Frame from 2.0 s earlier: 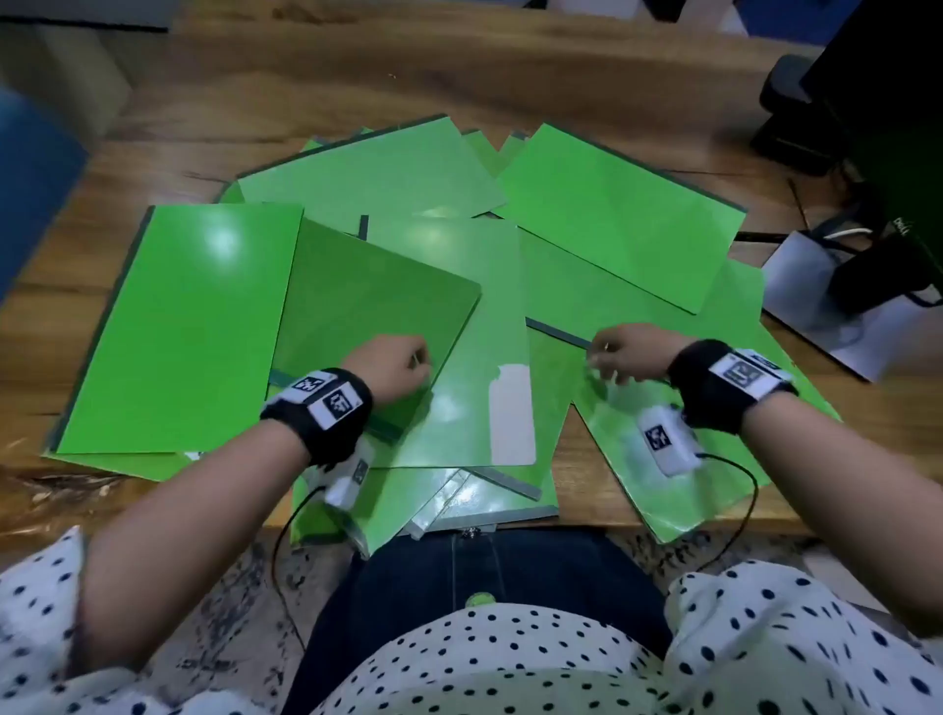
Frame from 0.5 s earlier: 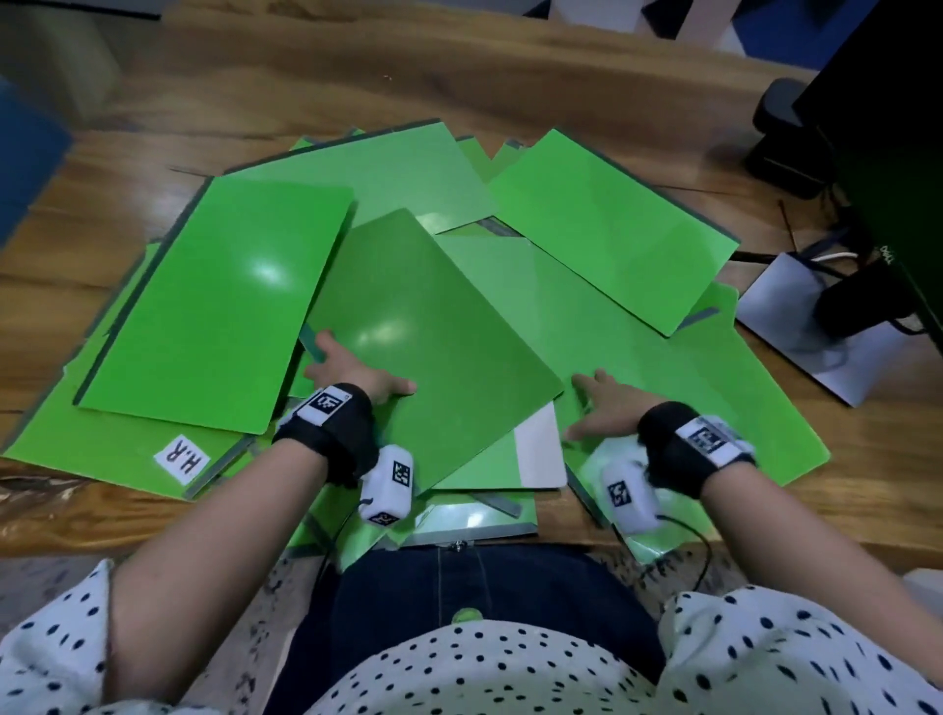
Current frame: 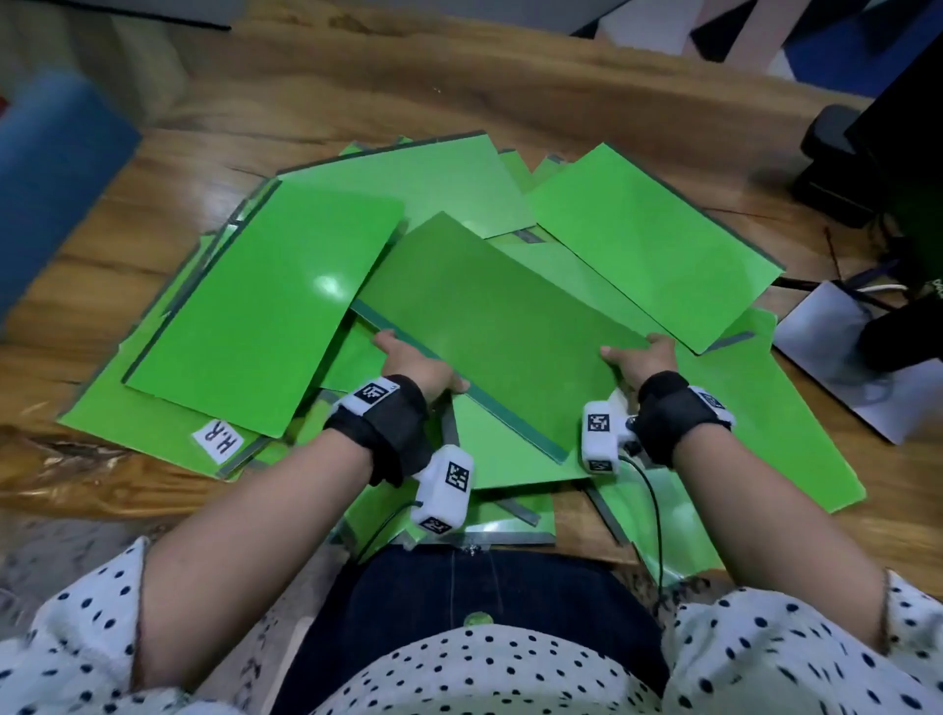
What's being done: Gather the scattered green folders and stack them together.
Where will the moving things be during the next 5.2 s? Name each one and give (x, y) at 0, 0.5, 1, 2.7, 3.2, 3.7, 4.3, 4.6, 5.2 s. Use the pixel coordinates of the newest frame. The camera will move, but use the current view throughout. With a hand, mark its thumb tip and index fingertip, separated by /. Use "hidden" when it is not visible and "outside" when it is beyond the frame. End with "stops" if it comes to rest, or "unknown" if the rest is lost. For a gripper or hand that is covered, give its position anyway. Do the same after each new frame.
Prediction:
dark green folder with teal spine: (501, 336) (581, 302) (489, 352) (454, 354) (440, 383) (448, 383) (456, 368) (451, 348) (428, 355)
pale green folder with white label: (498, 442) (494, 391) hidden hidden hidden hidden hidden hidden hidden
bright green folders with Permits label: (653, 243) (653, 243) (653, 243) (735, 122) (541, 332) (557, 333) (619, 399) (642, 359) (569, 308)
left hand: (465, 386)/(400, 337) (459, 351)/(463, 367) (457, 349)/(411, 358) (416, 349)/(362, 347) (401, 365)/(369, 365) (403, 362)/(377, 369) (402, 372)/(371, 367) (402, 354)/(378, 355) (405, 335)/(397, 352)
right hand: (601, 351)/(649, 343) (685, 356)/(700, 338) (599, 445)/(628, 450) (782, 193)/(788, 199) (688, 288)/(696, 309) (632, 315)/(628, 324) (639, 360)/(701, 349) (662, 293)/(703, 295) (614, 266)/(662, 262)

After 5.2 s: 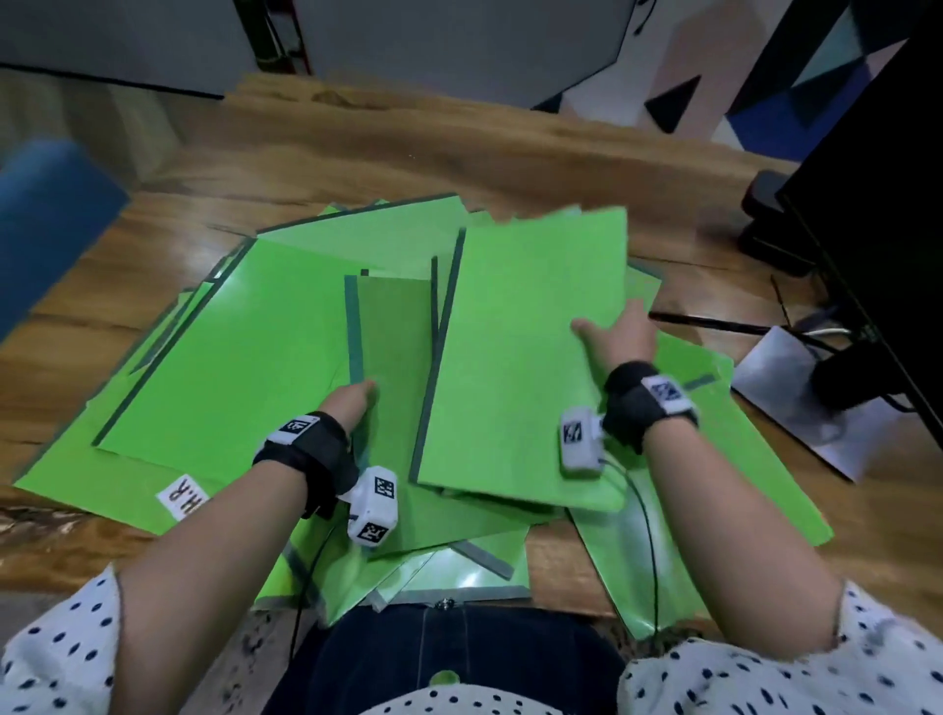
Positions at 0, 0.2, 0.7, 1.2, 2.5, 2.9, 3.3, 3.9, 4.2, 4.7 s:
bright green folders with Permits label: (528, 361) (502, 418) (455, 389) (462, 348) (497, 255) (515, 297) (510, 295) (517, 290) (543, 291) (505, 339)
bright green folder with grey spine: (248, 358) (248, 358) (248, 358) (248, 358) (340, 385) (348, 370) (373, 386) (373, 382) (379, 330) (346, 217)
left hand: (377, 387)/(369, 403) (392, 378)/(364, 398) (397, 355)/(371, 374) (348, 339)/(333, 345) (294, 376)/(253, 338) (295, 334)/(303, 284) (319, 348)/(334, 303) (330, 345)/(331, 307) (323, 295)/(323, 264) (289, 219)/(264, 233)
right hand: (574, 318)/(619, 313) (544, 380)/(589, 361) (512, 370)/(557, 373) (512, 316)/(570, 316) (530, 226)/(581, 218) (553, 254)/(585, 241) (553, 252)/(574, 239) (551, 254)/(587, 244) (556, 256)/(597, 243) (525, 301)/(572, 312)

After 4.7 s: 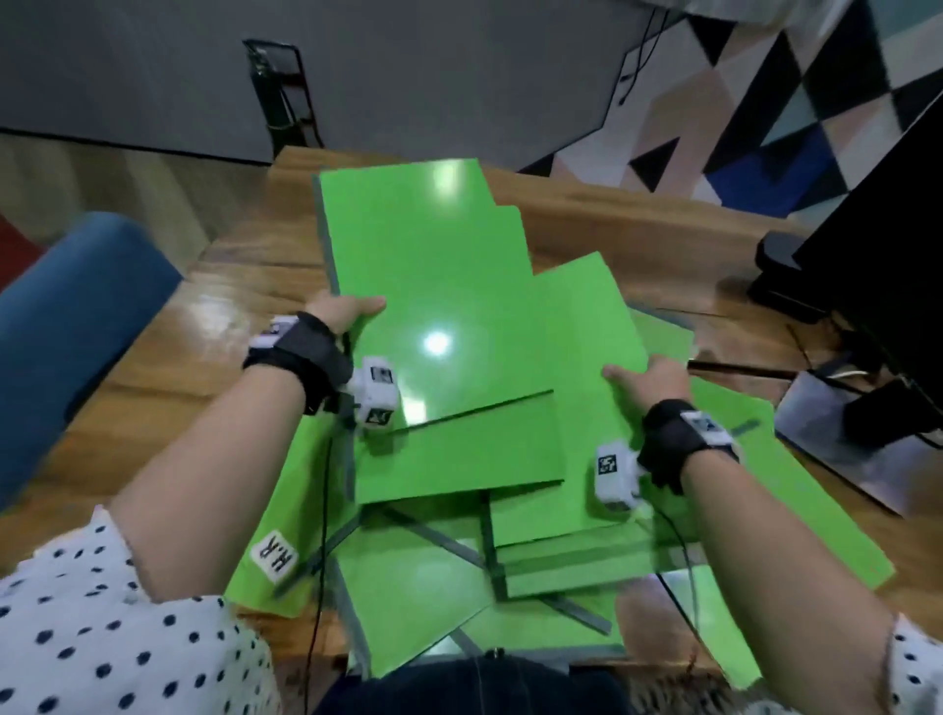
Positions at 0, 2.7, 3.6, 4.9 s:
bright green folder with grey spine: (435, 292) (563, 401) (563, 384) hidden
green folder with H.R sticker: (287, 531) (199, 496) (257, 375) hidden
left hand: (389, 297)/(354, 307) (258, 469)/(155, 456) (210, 275)/(219, 240) (377, 370)/(349, 336)
right hand: (604, 364)/(642, 371) (578, 351)/(623, 354) (579, 336)/(623, 321) (605, 298)/(641, 281)

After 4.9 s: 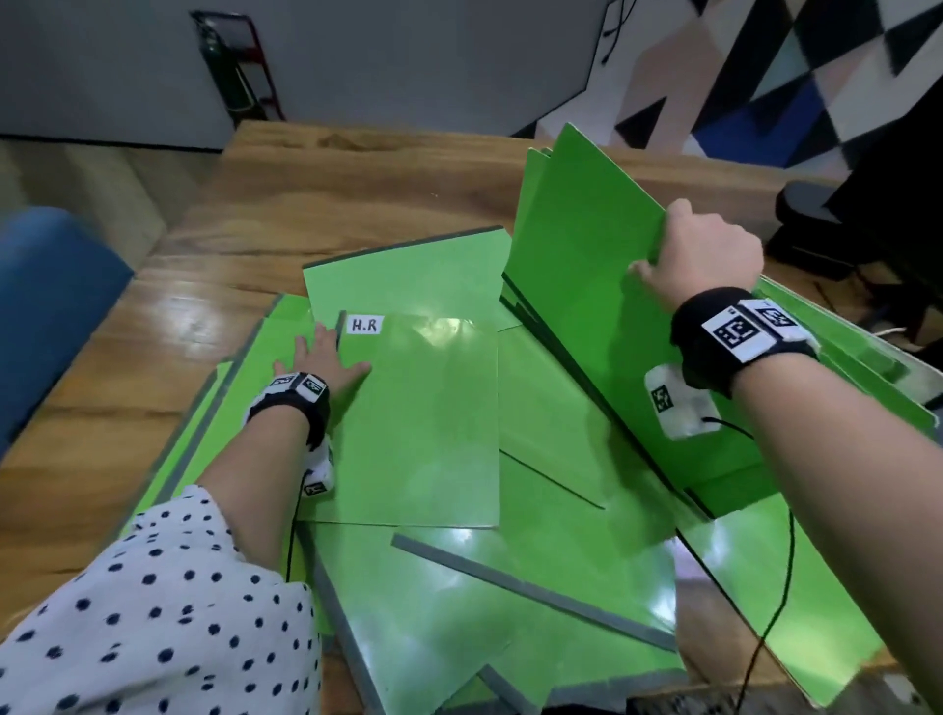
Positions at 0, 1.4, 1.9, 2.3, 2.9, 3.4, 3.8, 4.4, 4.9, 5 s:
pale green folder with grey spine: (413, 280) (459, 265) (474, 242) (493, 240) (559, 133) (662, 349) (666, 351) (668, 349) (679, 312) (669, 300)
green folder with H.R corner label: (405, 420) (413, 382) (404, 360) (414, 325) (414, 271) (525, 518) (525, 500) (599, 505) (593, 483) (585, 469)
left hand: (369, 367)/(332, 329) (381, 337)/(360, 291) (373, 311)/(352, 269) (388, 270)/(354, 226) (384, 223)/(339, 175) (463, 482)/(441, 460) (468, 441)/(427, 423) (531, 474)/(465, 470) (555, 461)/(489, 475) (538, 451)/(467, 468)
right hand: (636, 261)/(680, 237) (644, 254)/(665, 230) (641, 253)/(668, 230) (645, 254)/(671, 230) (697, 345)/(731, 355) (671, 407)/(677, 431) (658, 416)/(670, 442) (629, 420)/(675, 427) (627, 391)/(666, 396) (632, 364)/(649, 372)

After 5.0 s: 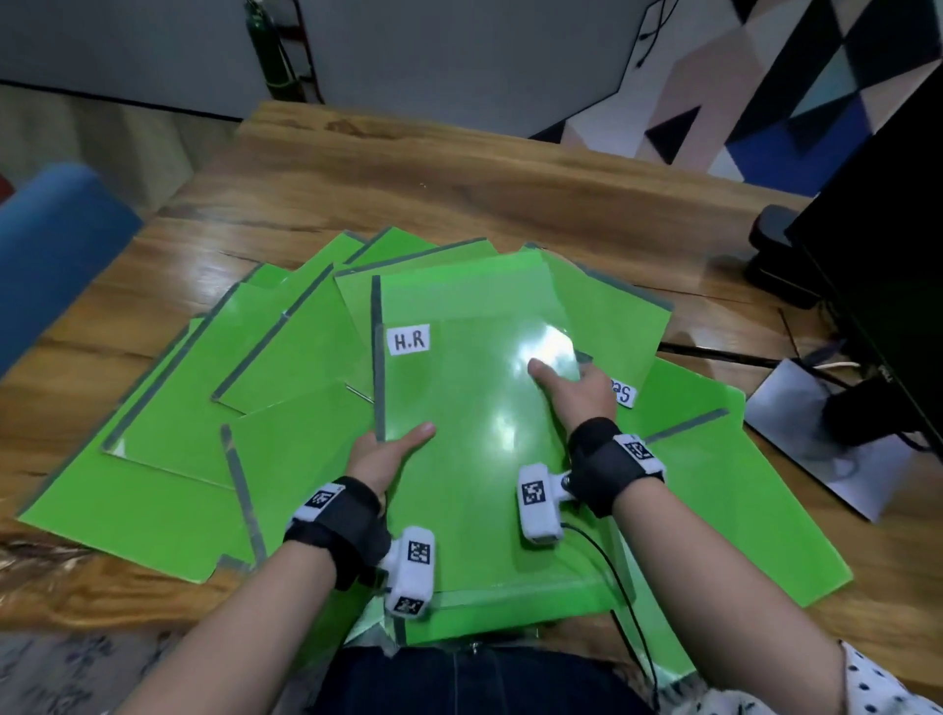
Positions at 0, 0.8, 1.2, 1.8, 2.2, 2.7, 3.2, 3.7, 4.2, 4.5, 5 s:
pale green folder with grey spine: (464, 295) (405, 222) (395, 250) hidden hidden hidden hidden hidden hidden hidden hidden
green folder with H.R corner label: (483, 450) (429, 375) (415, 393) (411, 426) (401, 433) (383, 438) (415, 443) (413, 440) (420, 444) (420, 440) (372, 446)
light green folder with grey strip: (737, 509) (744, 503) (796, 405) (553, 382) (505, 436) (492, 427) (501, 344) (456, 329) (493, 312) (596, 222) (502, 346)
left hand: (437, 426)/(386, 436) (374, 365)/(339, 367) (365, 377)/(334, 382) (369, 404)/(319, 418) (369, 409)/(312, 424) (367, 412)/(309, 426) (364, 410)/(311, 430) (362, 412)/(322, 435) (366, 418)/(310, 432) (371, 427)/(318, 445) (330, 385)/(355, 411)
right hand: (537, 359)/(562, 370) (626, 480)/(610, 447) (629, 394)/(636, 396) (522, 308)/(538, 287) (523, 379)/(548, 332) (559, 437)/(645, 423) (549, 348)/(590, 370) (539, 386)/(521, 345) (555, 315)/(594, 313) (642, 233)/(665, 220) (578, 317)/(597, 295)

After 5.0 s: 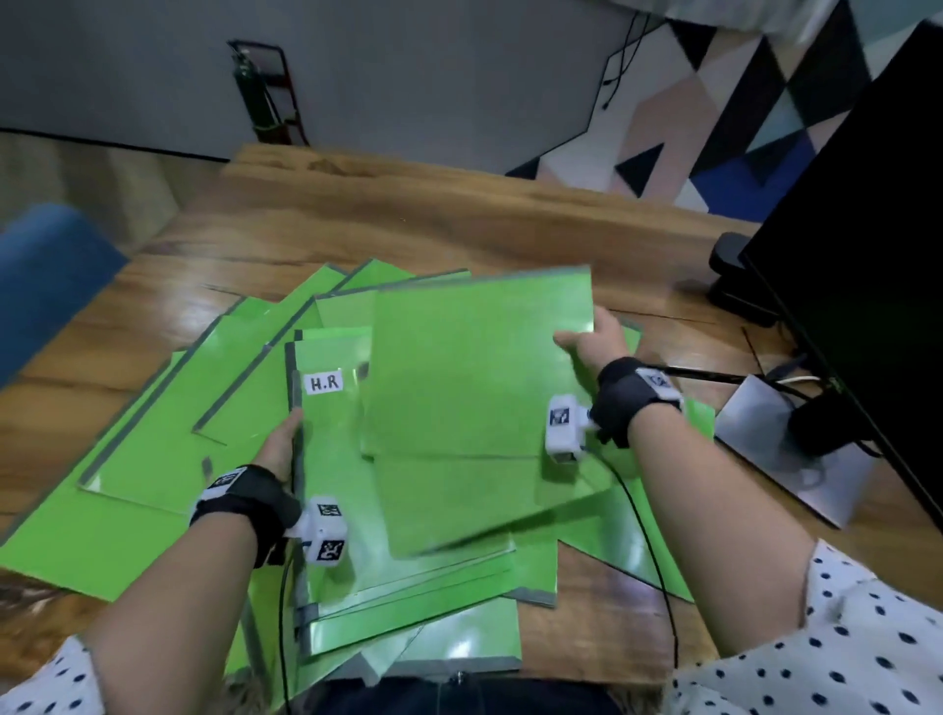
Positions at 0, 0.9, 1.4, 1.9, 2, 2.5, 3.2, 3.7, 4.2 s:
green folder with H.R corner label: (354, 472) (343, 475) (348, 447) (325, 410) (322, 413) (318, 408) hidden hidden hidden
light green folder with grey strip: (474, 369) (477, 471) (487, 467) (427, 469) (425, 467) (428, 457) (412, 468) (414, 469) (415, 480)
green folder labelled Security: (543, 330) (543, 330) (543, 330) (543, 330) (543, 330) (543, 330) (544, 329) (560, 300) (524, 303)
left hand: (311, 412)/(336, 437) (328, 418)/(317, 425) (321, 405)/(307, 424) (363, 462)/(332, 483) (358, 465)/(332, 481) (368, 427)/(333, 462) (366, 451)/(314, 464) stops
right hand: (549, 340)/(566, 319) (543, 442)/(582, 447) (543, 411)/(571, 372) (435, 382)/(452, 338) (480, 405)/(505, 375) (485, 448)/(512, 404) (585, 411)/(630, 416) (623, 343)/(629, 343) (651, 252)/(650, 243)

